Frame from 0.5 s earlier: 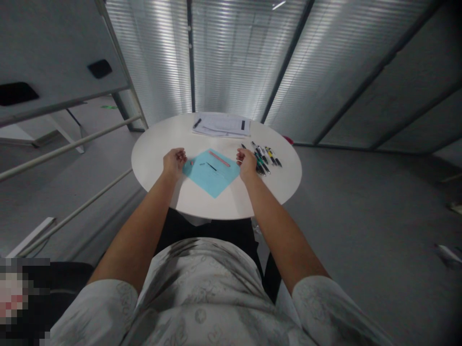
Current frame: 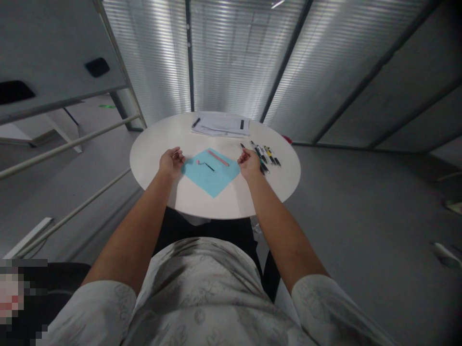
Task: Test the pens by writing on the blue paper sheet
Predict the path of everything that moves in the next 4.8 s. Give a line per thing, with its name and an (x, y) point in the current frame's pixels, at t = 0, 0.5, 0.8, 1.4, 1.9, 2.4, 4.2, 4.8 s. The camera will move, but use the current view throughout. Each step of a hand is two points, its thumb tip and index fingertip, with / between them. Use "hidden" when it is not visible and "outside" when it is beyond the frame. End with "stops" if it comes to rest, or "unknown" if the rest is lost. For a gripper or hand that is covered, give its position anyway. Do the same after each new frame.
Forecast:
pink pen barrel: (219, 158) (219, 158) (216, 157) (218, 157) (217, 159) (210, 174) (211, 165) (206, 167)
thin black pen refill: (210, 167) (210, 167) (210, 167) (210, 167) (210, 167) (210, 165) (211, 155) (201, 160)
left hand: (178, 150)/(177, 148) (179, 151)/(177, 149) (179, 150)/(177, 148) (179, 150)/(177, 149) (180, 150)/(177, 149) (180, 150)/(177, 150) (183, 151)/(183, 151) (202, 162)/(199, 162)
right hand: (244, 150)/(245, 150) (233, 155)/(230, 152) (218, 163)/(214, 159) (224, 163)/(219, 161) (228, 162)/(222, 155) (215, 174)/(212, 172) (214, 165)/(214, 162) (209, 167)/(206, 164)

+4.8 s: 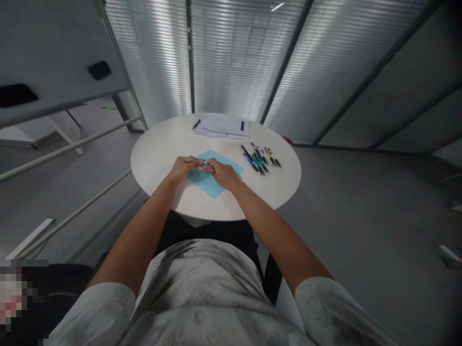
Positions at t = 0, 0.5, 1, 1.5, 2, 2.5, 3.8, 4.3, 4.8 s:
pink pen barrel: (206, 169) (212, 166) (207, 163) (207, 163) (208, 163) (207, 165) (218, 155) (217, 155) (215, 157)
thin black pen refill: (201, 161) (184, 151) (188, 153) (187, 153) (187, 152) (190, 155) hidden hidden hidden
left hand: (203, 164)/(200, 163) (189, 148)/(190, 152) (192, 151)/(195, 154) (192, 152)/(196, 155) (190, 151)/(193, 154) (195, 153)/(197, 156) (202, 166)/(205, 164) (205, 172)/(208, 169) (201, 168)/(204, 168)
right hand: (210, 169)/(207, 166) (207, 166)/(212, 159) (207, 166)/(205, 160) (207, 164)/(204, 160) (208, 165)/(205, 161) (207, 165)/(206, 163) (218, 155)/(217, 152) (216, 156)/(216, 154) (214, 159)/(214, 157)

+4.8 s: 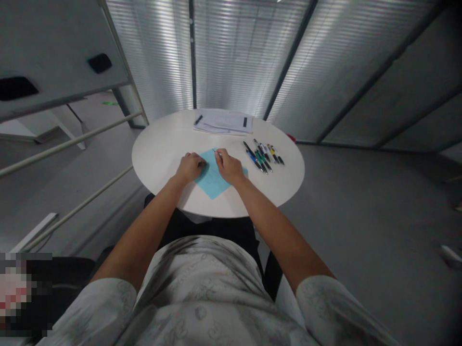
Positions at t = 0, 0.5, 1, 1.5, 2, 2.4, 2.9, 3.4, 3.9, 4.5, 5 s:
pink pen barrel: (217, 154) (216, 155) (215, 157) (211, 159) (209, 159) (210, 160) (209, 162) (209, 162) (213, 159) (231, 147) (229, 148)
right hand: (216, 155)/(216, 154) (215, 157)/(215, 155) (214, 159)/(214, 157) (212, 162)/(207, 155) (212, 163)/(206, 156) (212, 163)/(207, 157) (210, 164)/(207, 159) (209, 164)/(208, 164) (213, 159)/(211, 158) (229, 147)/(226, 146) (227, 148)/(224, 145)

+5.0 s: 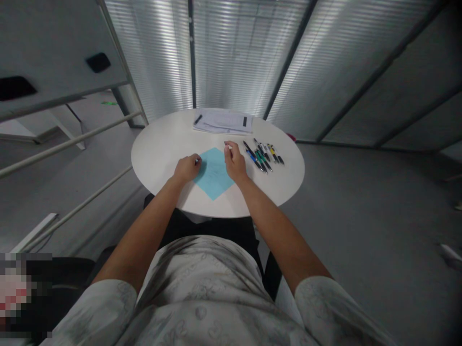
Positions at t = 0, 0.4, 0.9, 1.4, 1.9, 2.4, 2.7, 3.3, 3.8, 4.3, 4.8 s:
pink pen barrel: (229, 148) (227, 149) (226, 149) (224, 150) (221, 153) (210, 159) stops
left hand: (200, 162)/(201, 162) (200, 161)/(201, 160) (200, 161)/(201, 161) (200, 161)/(201, 161) (200, 160)/(201, 156) (206, 155)/(204, 156) (206, 155)/(204, 157) (208, 161)/(206, 162) stops
right hand: (227, 148)/(224, 144) (225, 149)/(221, 144) (223, 150)/(220, 146) (222, 150)/(220, 147) (218, 153)/(215, 149) (211, 161)/(206, 156) (210, 162)/(205, 157) (209, 164)/(208, 161) (209, 165)/(209, 164) (210, 165)/(208, 159) (211, 164)/(211, 160)

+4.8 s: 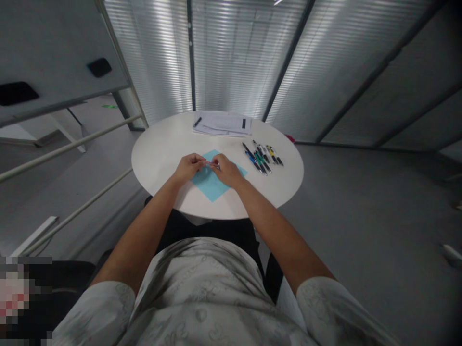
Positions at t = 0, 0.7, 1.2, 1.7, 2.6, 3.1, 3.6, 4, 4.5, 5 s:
pink pen barrel: (212, 164) (211, 164) (210, 164) (210, 164) (210, 164) (210, 164) (211, 164) (211, 162) (219, 156) (231, 154)
small pink pen tip: (204, 162) (203, 162) (202, 162) (201, 161) (201, 160) (201, 160) (201, 160) (199, 159) (202, 158) (217, 157)
right hand: (211, 166)/(211, 162) (212, 163)/(211, 164) (211, 165)/(211, 163) (211, 165)/(212, 163) (211, 165)/(213, 165) (213, 164)/(213, 168) (211, 167)/(213, 165) (214, 163)/(214, 163) (239, 141)/(228, 149) (250, 142)/(241, 151)

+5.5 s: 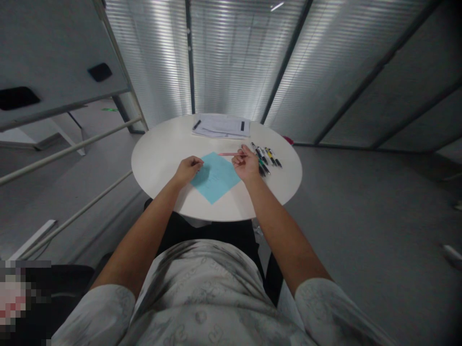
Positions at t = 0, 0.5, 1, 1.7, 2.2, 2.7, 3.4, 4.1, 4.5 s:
pink pen barrel: (232, 155) (231, 155) (229, 165) (233, 163) (236, 164) (237, 166) (248, 152) (241, 157) (243, 157)
small pink pen tip: (220, 155) (218, 156) (217, 171) (224, 171) (231, 173) (234, 178) hidden hidden hidden
right hand: (245, 143)/(243, 148) (237, 143)/(230, 151) (222, 163)/(220, 168) (228, 160)/(226, 166) (235, 152)/(235, 150) (235, 152)/(237, 149) (242, 154)/(245, 141) (244, 160)/(238, 160) (247, 159)/(244, 160)

